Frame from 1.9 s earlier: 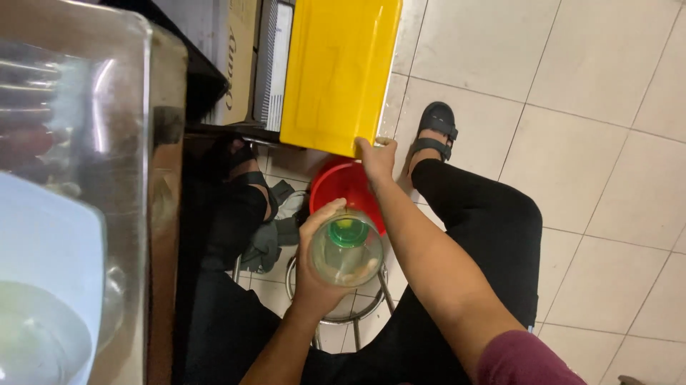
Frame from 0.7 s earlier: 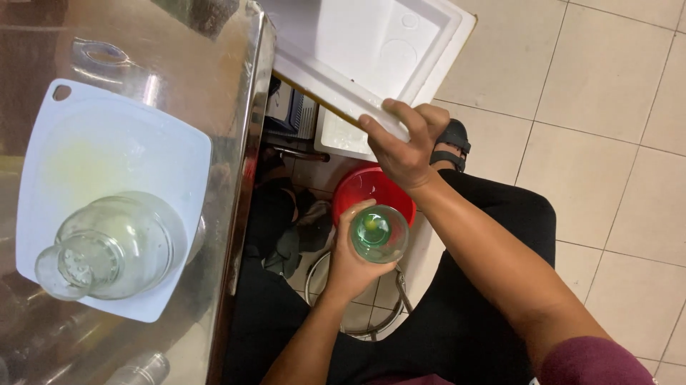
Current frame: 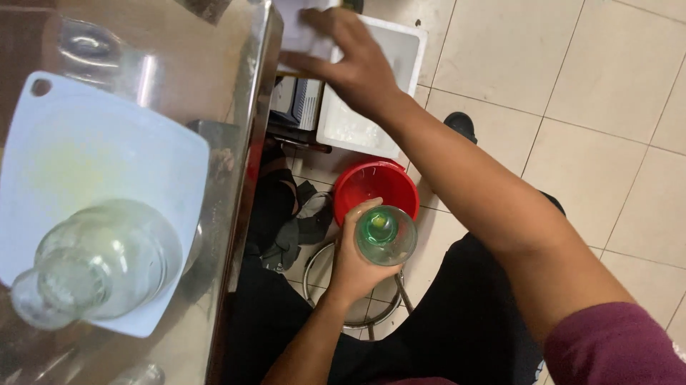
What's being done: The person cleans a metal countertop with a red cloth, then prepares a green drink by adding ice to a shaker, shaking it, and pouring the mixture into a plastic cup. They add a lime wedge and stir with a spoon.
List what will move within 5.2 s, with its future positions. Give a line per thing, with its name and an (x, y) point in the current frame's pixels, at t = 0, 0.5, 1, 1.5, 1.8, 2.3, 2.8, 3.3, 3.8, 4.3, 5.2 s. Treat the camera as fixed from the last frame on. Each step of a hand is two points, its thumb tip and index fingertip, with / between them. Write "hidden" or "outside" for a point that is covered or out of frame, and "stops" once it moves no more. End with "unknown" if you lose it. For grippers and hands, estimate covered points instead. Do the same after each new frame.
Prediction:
yellow foam cooler lid: (305, 32) (239, 19) (239, 19) (239, 19) (239, 19) (239, 19) (239, 19) (239, 19) (239, 19) (239, 19) (358, 48)
clear shaker body with green drink: (384, 233) (370, 214) (364, 237) (373, 210) (377, 192) (365, 202) (372, 233) (372, 235) (361, 218) (353, 217) (355, 253)
clear plastic ice scoop cup: hidden hidden hidden hidden (353, 114) (390, 115) (408, 233) (410, 234) (419, 139) hidden hidden
left hand: (405, 262)/(376, 201) (403, 232)/(359, 182) (350, 228)/(338, 222) (364, 215)/(348, 203) (407, 203)/(354, 181) (392, 221)/(349, 178) (397, 253)/(358, 207) (398, 257)/(359, 211) (389, 238)/(342, 194) (386, 232)/(334, 192) (381, 270)/(331, 231)
right hand: (298, 65)/(293, 52) (383, 111)/(385, 102) (335, 111)/(357, 101) (351, 134)/(349, 115) (349, 123)/(345, 111) (404, 121)/(391, 91) (405, 268)/(401, 228) (410, 271)/(413, 226) (425, 153)/(425, 126) (389, 123)/(396, 115) (409, 97)/(414, 91)

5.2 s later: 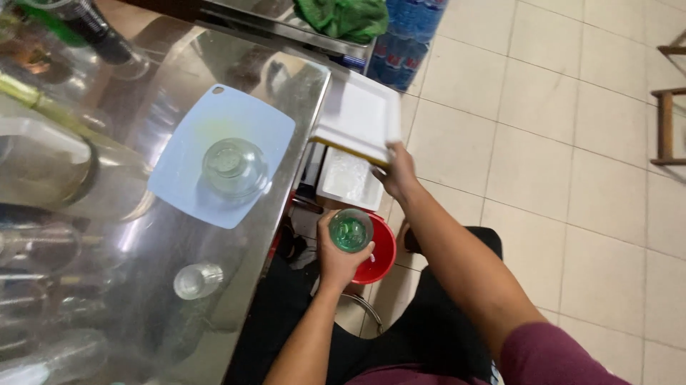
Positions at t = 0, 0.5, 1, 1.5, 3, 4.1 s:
yellow foam cooler lid: (354, 115) (408, 133) (353, 153) (355, 144) (350, 162) (350, 162)
clear shaker body with green drink: (350, 230) (357, 224) (359, 212) (360, 206) (300, 293) outside
clear domed shaker lid: (233, 169) (233, 169) (233, 169) (233, 169) (233, 169) outside
left hand: (369, 245)/(335, 212) (379, 240)/(346, 209) (383, 231)/(348, 193) (382, 225)/(348, 189) (350, 309)/(279, 253) outside
right hand: (385, 142)/(387, 145) (424, 195)/(437, 178) (356, 208)/(359, 181) (347, 197)/(361, 174) (233, 211)/(201, 124) outside

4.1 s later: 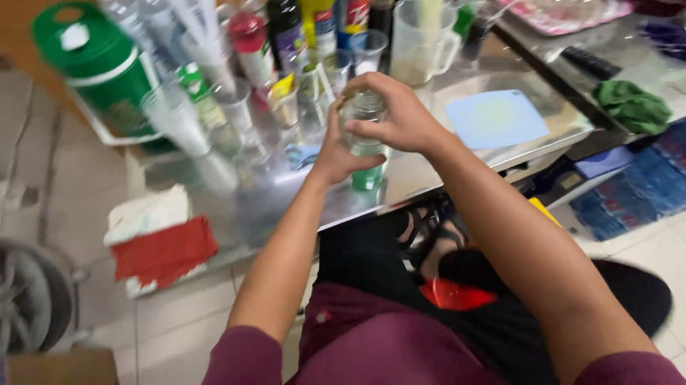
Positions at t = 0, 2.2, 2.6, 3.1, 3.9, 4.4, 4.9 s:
clear shaker body with green drink: (367, 155) (391, 119) (389, 103) (382, 109) (397, 104) (384, 139) (403, 97)
clear domed shaker lid: (363, 112) (444, 90) (443, 91) (430, 87) (446, 82) (422, 105) (450, 73)
left hand: (383, 155)/(349, 94) (328, 157)/(303, 132) (341, 165)/(313, 143) (345, 168)/(315, 143) (345, 171)/(317, 148) (343, 168)/(325, 148) (343, 169)/(330, 151)
right hand: (348, 122)/(344, 92) (428, 87)/(462, 85) (432, 78)/(462, 86) (418, 75)/(441, 80) (420, 67)/(449, 75) (408, 86)/(433, 87) (429, 61)/(445, 66)

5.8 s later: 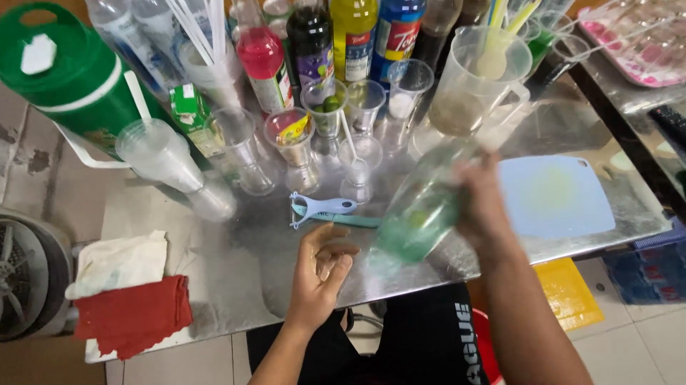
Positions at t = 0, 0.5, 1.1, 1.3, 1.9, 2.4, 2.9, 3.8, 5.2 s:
clear shaker body with green drink: (423, 209) (419, 200) (431, 182) (413, 211) (412, 219) (432, 187) (421, 223) (426, 193) (437, 196)
clear domed shaker lid: (468, 157) (472, 164) (490, 149) (464, 160) (455, 167) (490, 159) (462, 168) (483, 163) (507, 163)
left hand: (346, 259)/(334, 227) (349, 258)/(336, 227) (348, 257)/(333, 227) (347, 256)/(332, 226) (347, 256)/(332, 226) (306, 257)/(320, 221) (229, 273)/(283, 213) (234, 268)/(285, 212) (316, 248)/(288, 218)
right hand: (450, 171)/(466, 144) (454, 160)/(481, 146) (464, 146)/(490, 136) (442, 164)/(471, 141) (434, 168)/(470, 147) (479, 158)/(497, 148) (452, 175)/(479, 152) (466, 159)/(496, 151) (479, 169)/(529, 148)

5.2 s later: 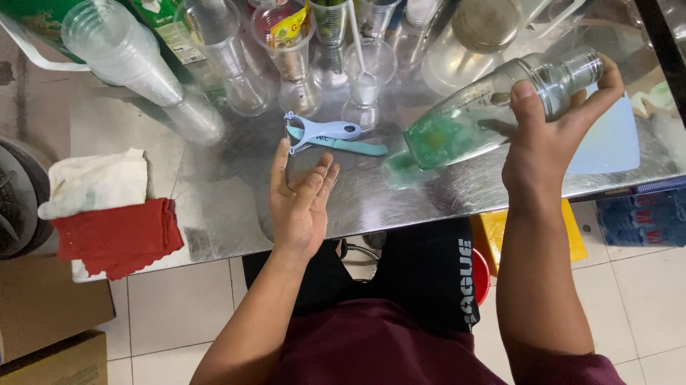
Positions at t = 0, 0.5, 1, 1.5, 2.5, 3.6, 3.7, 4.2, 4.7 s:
clear shaker body with green drink: (463, 121) (461, 122) (462, 125) (490, 109) (481, 108) (451, 130) (435, 151) (496, 106) (430, 156)
clear domed shaker lid: (560, 80) (554, 82) (555, 84) (557, 92) (552, 113) (525, 122) (512, 119) (556, 132) (498, 129)
left hand: (318, 176)/(285, 142) (316, 177)/(289, 145) (312, 176)/(289, 144) (296, 177)/(276, 142) (272, 180)/(291, 211) (280, 179)/(285, 216) (283, 179)/(287, 215) stops
right hand: (522, 86)/(593, 60) (519, 87)/(584, 65) (524, 89)/(584, 70) (551, 90)/(573, 87) (550, 101)/(566, 114) (515, 108)/(549, 116) (499, 109)/(539, 109) (560, 110)/(562, 125) (499, 120)/(515, 118)

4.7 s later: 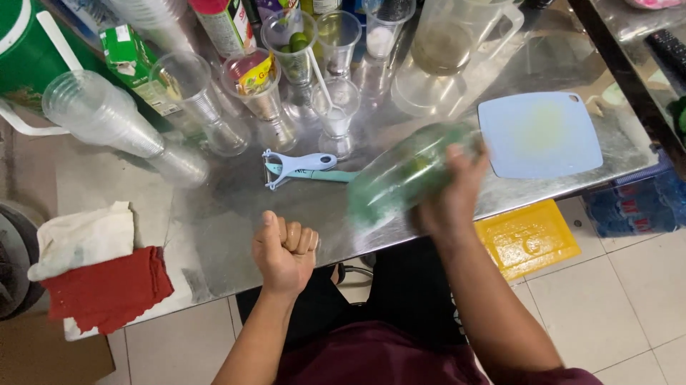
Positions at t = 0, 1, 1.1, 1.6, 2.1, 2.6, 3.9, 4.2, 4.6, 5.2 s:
clear shaker body with green drink: (402, 176) (391, 186) (426, 144) (390, 184) (419, 159) (393, 166) (407, 145) (420, 139) (400, 156) (407, 149)
clear domed shaker lid: (460, 145) (439, 131) (491, 125) (445, 148) (487, 136) (453, 140) (475, 137) (486, 137) (464, 141) (479, 142)
left hand: (266, 213)/(272, 248) (269, 208)/(274, 245) (270, 208)/(274, 245) (271, 210)/(276, 245) (268, 209)/(272, 244) (271, 206)/(274, 242) (271, 208)/(277, 244) (270, 209)/(276, 245) (270, 208)/(275, 244) (245, 210)/(276, 233)
right hand: (458, 138)/(475, 133) (427, 139)/(459, 115) (473, 120)/(495, 116) (435, 134)/(464, 127) (475, 128)/(496, 128) (434, 136)/(471, 127) (456, 130)/(494, 132) (471, 130)/(497, 133) (447, 134)/(481, 133) (465, 136)/(495, 136)

